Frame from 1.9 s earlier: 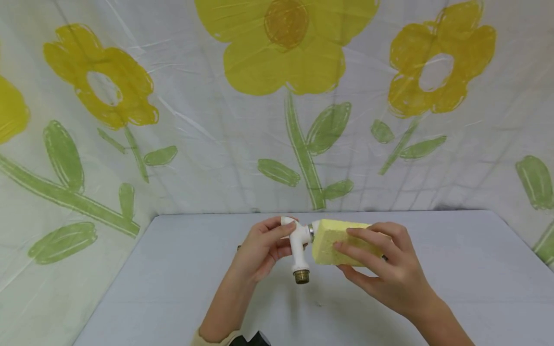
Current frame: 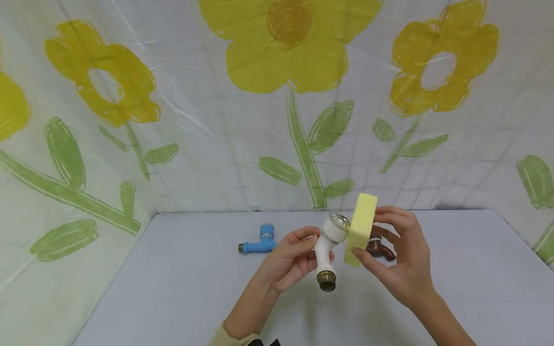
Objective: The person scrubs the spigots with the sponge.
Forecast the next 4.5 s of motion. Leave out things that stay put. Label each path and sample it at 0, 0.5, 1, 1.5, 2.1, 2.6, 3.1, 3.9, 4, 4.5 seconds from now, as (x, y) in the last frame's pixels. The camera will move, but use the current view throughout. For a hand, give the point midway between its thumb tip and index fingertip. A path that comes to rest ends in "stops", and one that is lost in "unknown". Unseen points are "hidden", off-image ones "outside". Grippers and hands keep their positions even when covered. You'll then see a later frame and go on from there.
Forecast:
white spigot: (324, 248) (329, 257) (323, 257) (321, 257) (325, 264) (312, 241) (322, 258) (311, 240) (309, 236) (309, 232)
yellow sponge: (361, 229) (362, 234) (365, 229) (362, 234) (359, 238) (354, 243) (358, 236) (358, 233) (359, 232) (367, 228)
left hand: (316, 236) (320, 244) (317, 244) (314, 244) (321, 246) (305, 233) (316, 243) (303, 223) (302, 220) (301, 217)
right hand: (364, 233) (367, 222) (370, 219) (365, 223) (355, 235) (352, 236) (357, 226) (356, 226) (357, 225) (364, 221)

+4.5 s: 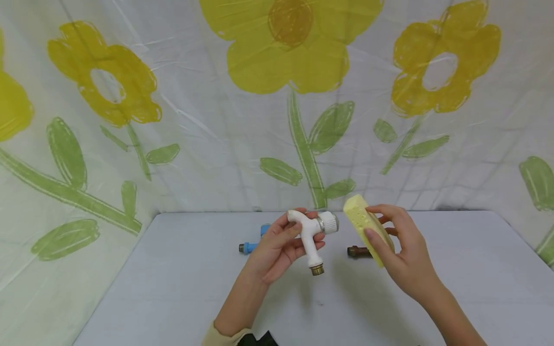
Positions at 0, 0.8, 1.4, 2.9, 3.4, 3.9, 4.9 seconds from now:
white spigot: (309, 233) (316, 244) (321, 240) (319, 243) (314, 245) stops
yellow sponge: (367, 229) (373, 225) (372, 229) (375, 232) (373, 232) (367, 231) (348, 229)
blue spigot: (255, 246) (255, 246) (255, 246) (255, 246) (255, 246) (255, 246) (270, 243)
left hand: (301, 218) (316, 232) (324, 241) (319, 243) (288, 238) (262, 239) (256, 249)
right hand: (364, 222) (367, 217) (365, 220) (367, 222) (365, 222) (359, 222) (339, 221)

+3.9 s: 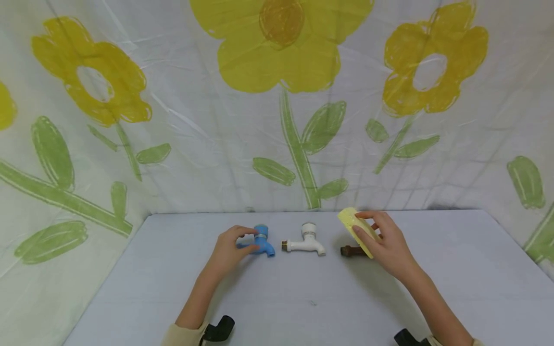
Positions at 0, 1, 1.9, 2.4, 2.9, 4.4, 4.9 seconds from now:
yellow sponge: (359, 231) (341, 228) (331, 237) (319, 241) (314, 243) (312, 245) (322, 234)
blue spigot: (261, 244) (259, 243) (262, 234) (284, 244) (283, 244) (288, 241) (290, 245)
left hand: (255, 240) (250, 249) (255, 239) (273, 245) (277, 247) (277, 241) (281, 247)
right hand: (351, 222) (332, 221) (324, 230) (312, 240) (307, 245) (304, 253) (314, 242)

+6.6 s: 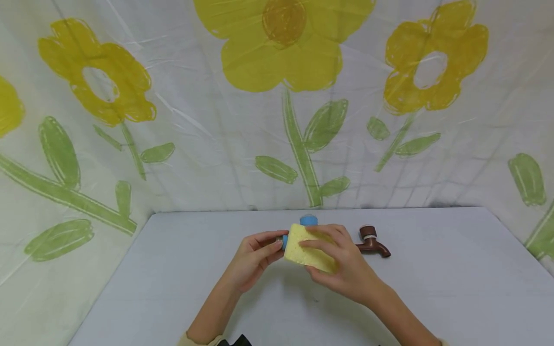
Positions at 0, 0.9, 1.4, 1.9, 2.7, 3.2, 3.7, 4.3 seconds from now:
yellow sponge: (310, 248) (312, 242) (308, 244) (312, 241) (317, 236) (320, 234) (323, 238) (324, 239)
blue spigot: (306, 223) (309, 218) (284, 234) (294, 252) (290, 248) (287, 249) (280, 239) (267, 236)
left hand: (282, 239) (282, 239) (283, 245) (287, 240) (287, 237) (287, 240) (282, 241) (267, 232)
right hand: (301, 257) (304, 251) (303, 251) (306, 247) (311, 242) (313, 241) (316, 244) (317, 248)

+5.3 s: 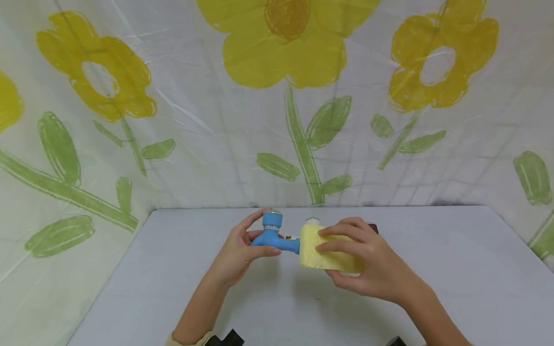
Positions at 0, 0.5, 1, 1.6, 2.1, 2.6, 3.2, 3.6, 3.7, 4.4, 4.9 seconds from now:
yellow sponge: (329, 249) (326, 248) (317, 251) (307, 259) (310, 259) (310, 259) (314, 248) (313, 250) (312, 250) (326, 244) (320, 249)
blue spigot: (272, 237) (274, 238) (283, 241) (289, 232) (293, 231) (287, 229) (286, 233) (284, 232) (285, 231) (287, 234) (290, 234)
right hand: (319, 260) (318, 259) (307, 264) (298, 271) (300, 272) (298, 272) (302, 259) (302, 263) (300, 263) (317, 251) (316, 240)

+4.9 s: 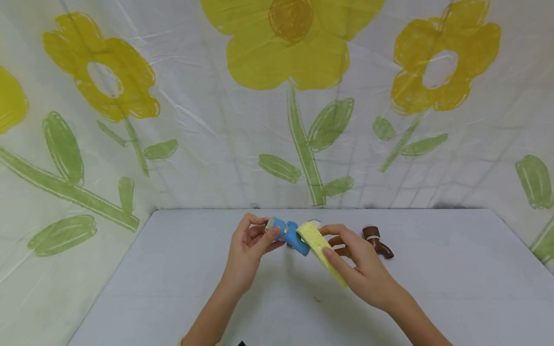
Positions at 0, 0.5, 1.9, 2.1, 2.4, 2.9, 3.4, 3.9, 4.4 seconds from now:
blue spigot: (292, 235) (287, 232) (285, 236) (281, 231) (287, 233) (289, 236) (287, 234) (271, 223) (275, 222)
left hand: (271, 230) (266, 228) (263, 232) (259, 230) (265, 231) (266, 233) (263, 232) (247, 223) (252, 220)
right hand: (317, 242) (319, 258) (309, 254) (304, 257) (306, 253) (311, 246) (310, 250) (306, 259) (312, 252)

